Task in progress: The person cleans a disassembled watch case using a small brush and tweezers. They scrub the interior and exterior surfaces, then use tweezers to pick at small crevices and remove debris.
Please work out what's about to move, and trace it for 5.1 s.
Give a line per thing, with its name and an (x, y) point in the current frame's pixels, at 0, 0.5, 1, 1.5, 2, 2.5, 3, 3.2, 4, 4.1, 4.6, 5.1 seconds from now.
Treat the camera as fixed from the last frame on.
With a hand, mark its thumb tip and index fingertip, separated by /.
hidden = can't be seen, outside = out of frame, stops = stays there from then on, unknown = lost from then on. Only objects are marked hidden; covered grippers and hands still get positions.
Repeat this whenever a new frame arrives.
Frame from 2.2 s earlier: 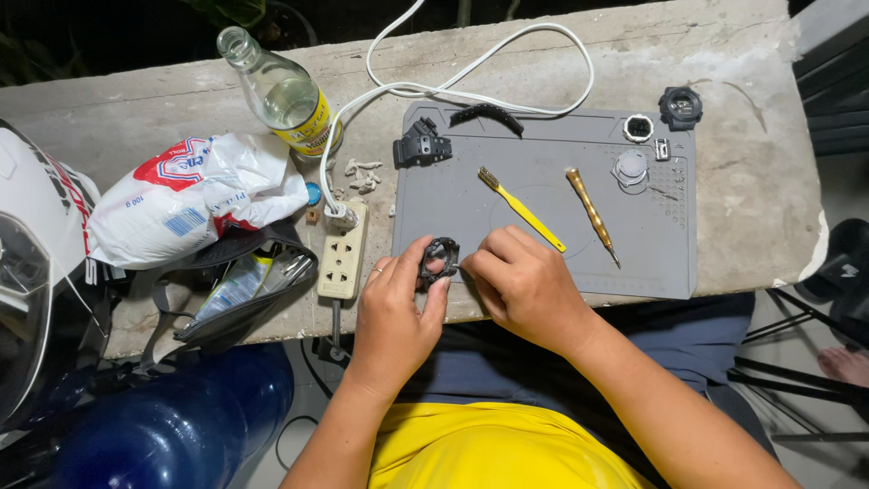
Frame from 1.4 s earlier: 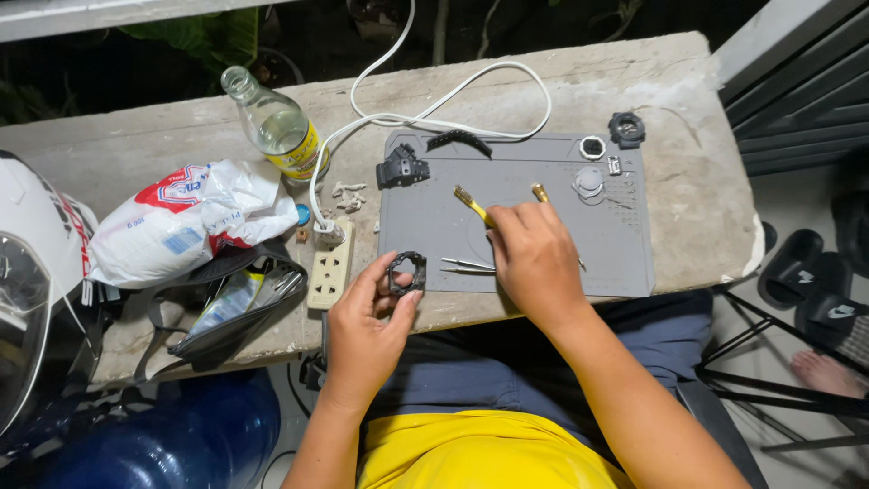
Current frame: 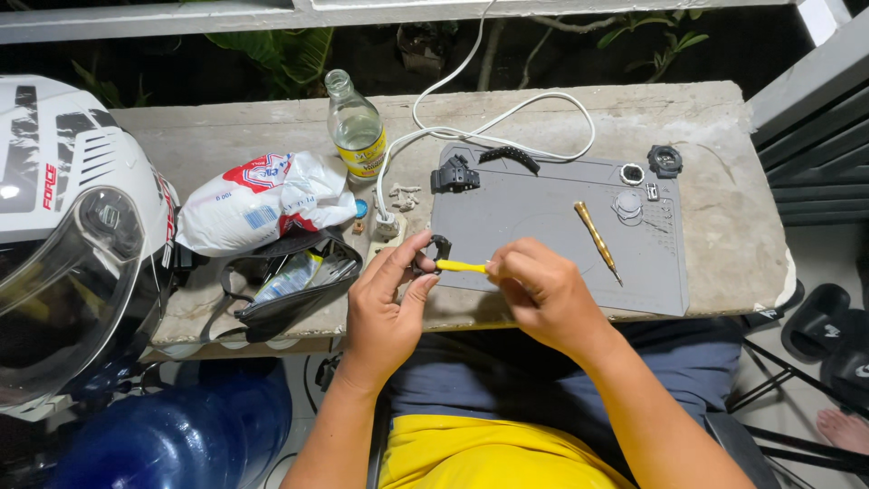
black watch bezel shell: (430, 254) (441, 248) (466, 238) (522, 234) (540, 225) (579, 211) (568, 215) (574, 208) (531, 228) (541, 229) (538, 228) (533, 207)
small yellow brush: (475, 268) (489, 261) (604, 238) (733, 196) (607, 264) (653, 233) (630, 249) (610, 239) (643, 244) (641, 240) (622, 280) (655, 210)
left hand: (432, 271)/(426, 231) (443, 268)/(428, 223) (469, 252)/(454, 211) (521, 250)/(511, 208) (539, 241)/(530, 200) (578, 225)/(569, 185) (574, 230)/(555, 193) (579, 228)/(559, 191) (539, 248)/(518, 216) (551, 251)/(530, 214) (542, 233)/(520, 213) (553, 222)/(519, 190)
right hand: (503, 274)/(497, 289) (516, 262)/(510, 280) (579, 256)/(589, 235) (701, 189)/(695, 170) (580, 269)/(569, 266) (604, 247)/(616, 246) (618, 261)/(621, 252) (608, 258)/(612, 245) (631, 257)/(636, 237) (643, 254)/(637, 237) (602, 249)/(566, 244) (642, 176)/(612, 165)

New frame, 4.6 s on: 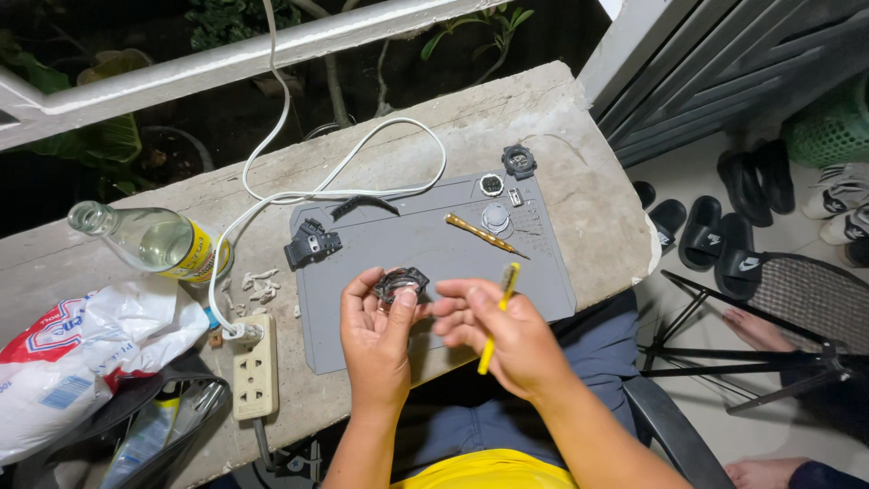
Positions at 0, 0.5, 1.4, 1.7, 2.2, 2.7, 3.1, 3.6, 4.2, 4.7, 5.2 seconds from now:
black watch bezel shell: (402, 287) (389, 268) (462, 282) (462, 284) (461, 283) (461, 286) (460, 282) (444, 286) (446, 296) stops
small yellow brush: (498, 318) (509, 235) (534, 149) (525, 150) (537, 139) (450, 187) (536, 182) (495, 289) (476, 286) (467, 276) (459, 278)
black watch case with face: (519, 162) (519, 162) (518, 158) (517, 156) (498, 154) (454, 195) stops
left hand: (405, 295)/(381, 274) (414, 279)/(370, 252) (482, 303)/(449, 258) (483, 303)/(449, 259) (482, 304)/(449, 261) (483, 306)/(449, 262) (480, 304)/(448, 262) (456, 308)/(430, 264) (452, 317)/(436, 280) (451, 309)/(431, 262) (446, 314)/(431, 263)
right hand: (470, 292)/(438, 290) (485, 205)/(458, 195) (515, 170)/(525, 140) (511, 170)/(518, 138) (496, 166)/(497, 141) (450, 209)/(449, 181) (509, 199)/(520, 180) (500, 298)/(483, 280) (493, 289)/(483, 295) (482, 278)/(471, 283) (478, 278)/(470, 287)

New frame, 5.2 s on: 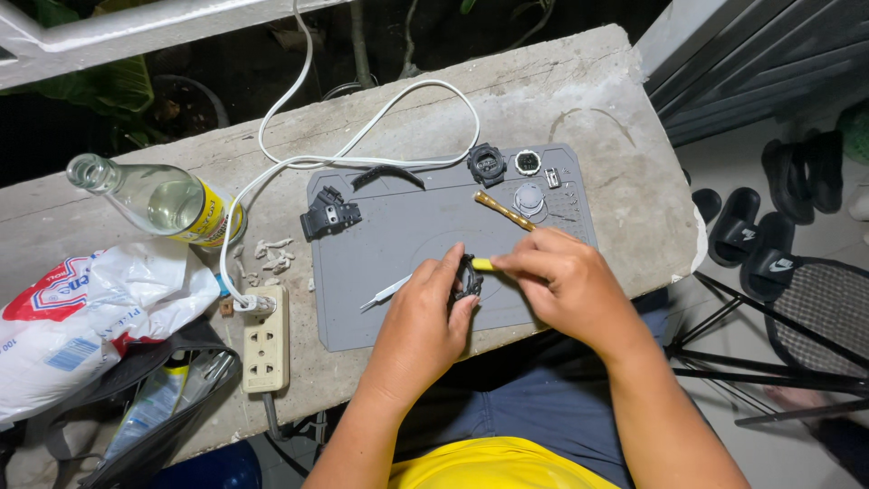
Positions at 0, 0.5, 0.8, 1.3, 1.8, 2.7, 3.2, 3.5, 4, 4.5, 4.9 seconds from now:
black watch bezel shell: (467, 278) (463, 276) (463, 277) (444, 272) (488, 267) (482, 271) (487, 277) (480, 274) (469, 280) (464, 291) (436, 276)
small yellow brush: (489, 265) (478, 265) (475, 267) (520, 286) (532, 283) (524, 288) (528, 285) (525, 284) (523, 295) (496, 277) (447, 312)
left hand: (471, 302)/(459, 245) (465, 300)/(449, 245) (466, 301)/(450, 245) (455, 301)/(425, 242) (422, 295)/(397, 245) (336, 298)/(345, 270) (391, 305)/(409, 268) (461, 317)/(441, 258) (470, 307)/(451, 257) (454, 297)/(457, 289) (439, 293)/(439, 285)
right hand: (510, 266)/(500, 275) (504, 264)/(491, 273) (501, 265)/(482, 271) (517, 281)/(510, 267) (509, 272)/(499, 248) (512, 268)/(506, 265) (512, 270)/(514, 273) (504, 268)/(505, 271) (492, 275)/(494, 282) (477, 273)/(476, 267) (495, 310)/(468, 297)

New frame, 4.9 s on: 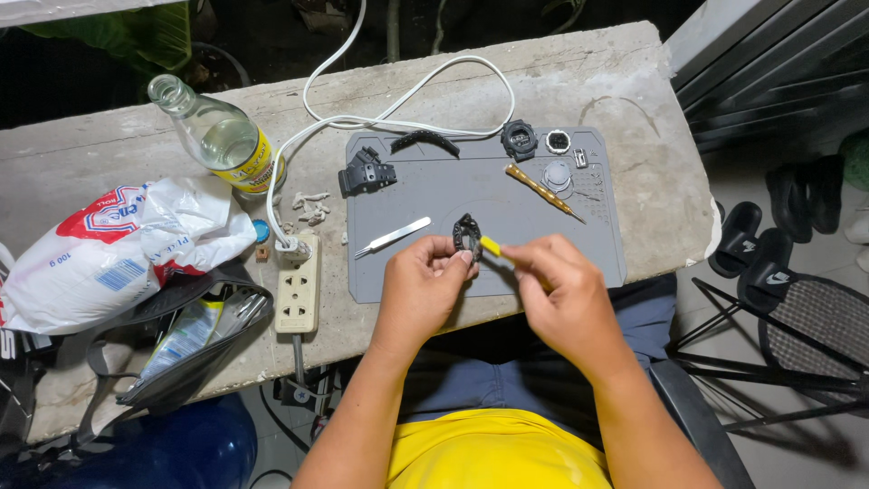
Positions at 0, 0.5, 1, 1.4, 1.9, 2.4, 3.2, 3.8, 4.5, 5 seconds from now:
black watch bezel shell: (467, 239) (463, 241) (462, 243) (461, 246) (412, 257) (414, 254) (481, 248) (478, 246) (467, 258) (473, 259)
small yellow brush: (496, 250) (482, 246) (480, 209) (491, 200) (504, 212) stops
silver tweezers: (394, 236) (394, 236) (394, 236) (394, 236) (394, 236) (388, 238) (543, 251) (533, 246) stops
left hand: (469, 254)/(468, 249) (468, 251)/(467, 256) (463, 247)/(464, 258) (464, 258)/(465, 267) (408, 284)/(410, 273) (406, 281)/(409, 265) (499, 268)/(482, 260) (495, 270)/(475, 265) (488, 277)/(463, 236) (489, 279)/(463, 244)
right hand: (525, 271)/(501, 256) (513, 257)/(491, 259) (508, 226)/(487, 227) (512, 212)/(500, 214) (433, 220)/(423, 223) (425, 224)/(421, 230) (552, 260)/(558, 261) (521, 248)/(516, 242) (510, 255)/(517, 247) (508, 255)/(519, 248)

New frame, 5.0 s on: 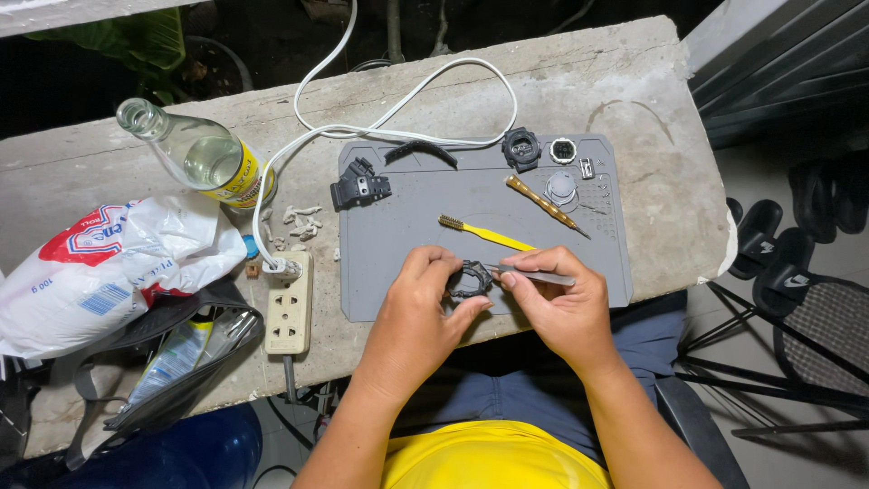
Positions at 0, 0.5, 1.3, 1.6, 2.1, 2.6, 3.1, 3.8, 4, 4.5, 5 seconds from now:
silver tweezers: (531, 274) (524, 276) (500, 270) (494, 274) (494, 277) hidden hidden hidden hidden hidden (494, 284)
left hand: (485, 302)/(458, 264) (470, 302)/(471, 288) (472, 291)/(477, 286) (475, 291)/(478, 287) (480, 290)/(478, 266) stops
right hand: (506, 275)/(518, 269) (501, 280)/(511, 272) (508, 285)/(495, 277) (510, 286)/(508, 294) (508, 276)/(511, 287) (503, 269)/(517, 284) (501, 268)/(519, 283) (503, 275)/(519, 289) (503, 270)/(519, 286) (503, 272)/(520, 287) (504, 279)/(509, 290)

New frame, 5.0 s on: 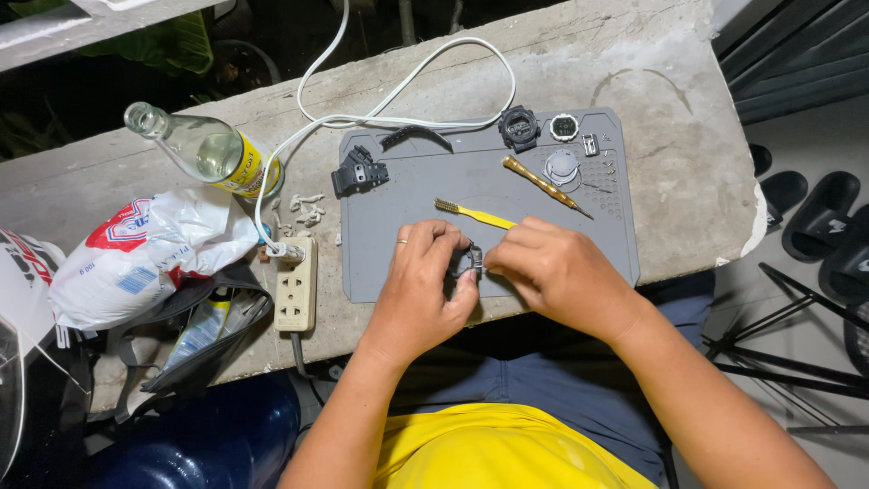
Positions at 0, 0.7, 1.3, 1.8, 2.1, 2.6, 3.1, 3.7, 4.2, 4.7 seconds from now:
right hand: (490, 262)/(496, 272) (496, 247)/(497, 263) (500, 242)/(505, 261) (505, 244)/(503, 259) (503, 248)/(497, 259) stops

